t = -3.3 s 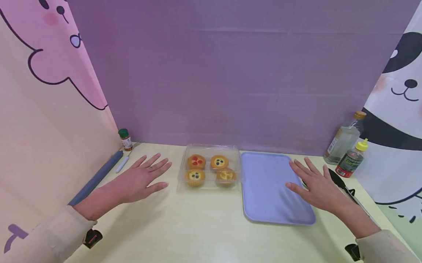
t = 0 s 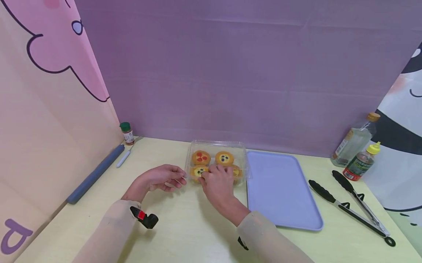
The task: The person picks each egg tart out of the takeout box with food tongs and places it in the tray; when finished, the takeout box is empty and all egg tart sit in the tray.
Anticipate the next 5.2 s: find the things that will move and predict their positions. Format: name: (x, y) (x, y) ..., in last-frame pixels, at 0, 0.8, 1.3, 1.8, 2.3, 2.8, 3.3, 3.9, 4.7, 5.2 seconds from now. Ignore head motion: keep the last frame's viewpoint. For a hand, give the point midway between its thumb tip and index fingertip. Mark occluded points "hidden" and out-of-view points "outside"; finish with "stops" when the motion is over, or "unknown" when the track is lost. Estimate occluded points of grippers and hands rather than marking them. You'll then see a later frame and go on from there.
clear plastic hinged takeout box: (216, 162) (218, 161) (217, 159) (216, 157) (217, 157) (217, 156) (218, 153) (218, 150) (221, 147) (220, 146)
right hand: (195, 177) (196, 174) (196, 170) (196, 161) (197, 158) (200, 148) (199, 134) (198, 125) (232, 132) (243, 138)

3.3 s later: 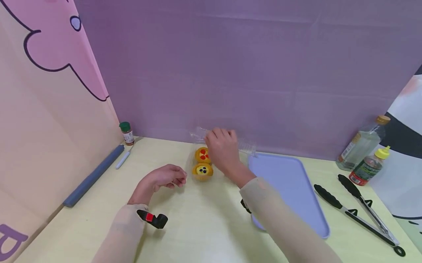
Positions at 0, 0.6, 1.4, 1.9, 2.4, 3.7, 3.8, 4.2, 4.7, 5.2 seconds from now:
clear plastic hinged takeout box: (221, 156) (221, 153) (224, 149) stops
right hand: (201, 136) (201, 126) (235, 134) (246, 140) (244, 140) (245, 137) (246, 137) (259, 145) (298, 173) (343, 195)

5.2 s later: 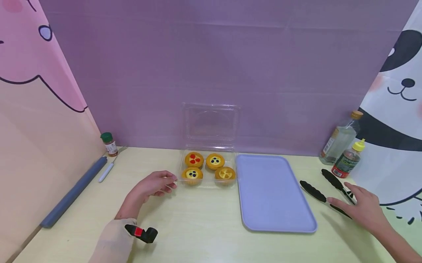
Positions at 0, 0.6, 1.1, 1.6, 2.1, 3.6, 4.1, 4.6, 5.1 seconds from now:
black and steel food tongs: (342, 203) (342, 203) (343, 204) (343, 203) (343, 203) (339, 188) (321, 179) (297, 175) (282, 175)
right hand: (327, 189) (336, 193) (337, 195) (334, 193) (334, 194) (330, 183) (311, 172) (287, 166) (272, 168)

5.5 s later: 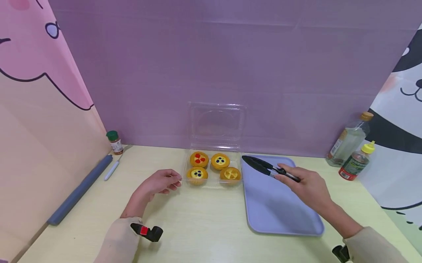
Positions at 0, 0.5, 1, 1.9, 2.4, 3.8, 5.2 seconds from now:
black and steel food tongs: (278, 172) (256, 165) (236, 162) (228, 162) stops
right hand: (270, 170) (247, 164) (225, 159) (212, 157) (209, 158) (211, 160) (211, 163)

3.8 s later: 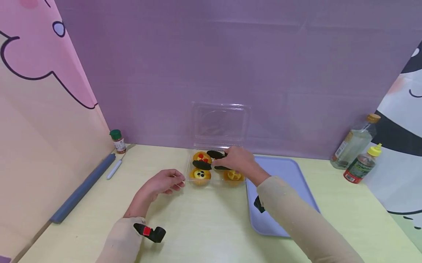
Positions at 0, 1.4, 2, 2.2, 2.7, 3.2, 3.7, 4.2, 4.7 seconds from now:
black and steel food tongs: (228, 162) (227, 162) (231, 159) (233, 158) (249, 153) (281, 158) (294, 163) (288, 168) (285, 168)
egg tart with red fruit topping: (202, 160) (202, 160) (205, 157) (206, 155) (221, 145) (250, 148) (265, 153) (262, 164) (260, 164)
right hand: (213, 161) (213, 164) (216, 157) (218, 154) (238, 149) (267, 157) (279, 159) (273, 164) (270, 163)

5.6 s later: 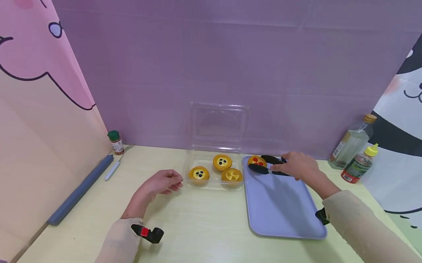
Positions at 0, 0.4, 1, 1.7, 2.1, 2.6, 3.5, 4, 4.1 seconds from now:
black and steel food tongs: (282, 167) (283, 166) (285, 160) (268, 164) (255, 168) (249, 168) (245, 167) stops
right hand: (268, 163) (269, 162) (271, 154) (257, 159) (242, 164) (236, 167) (231, 164) stops

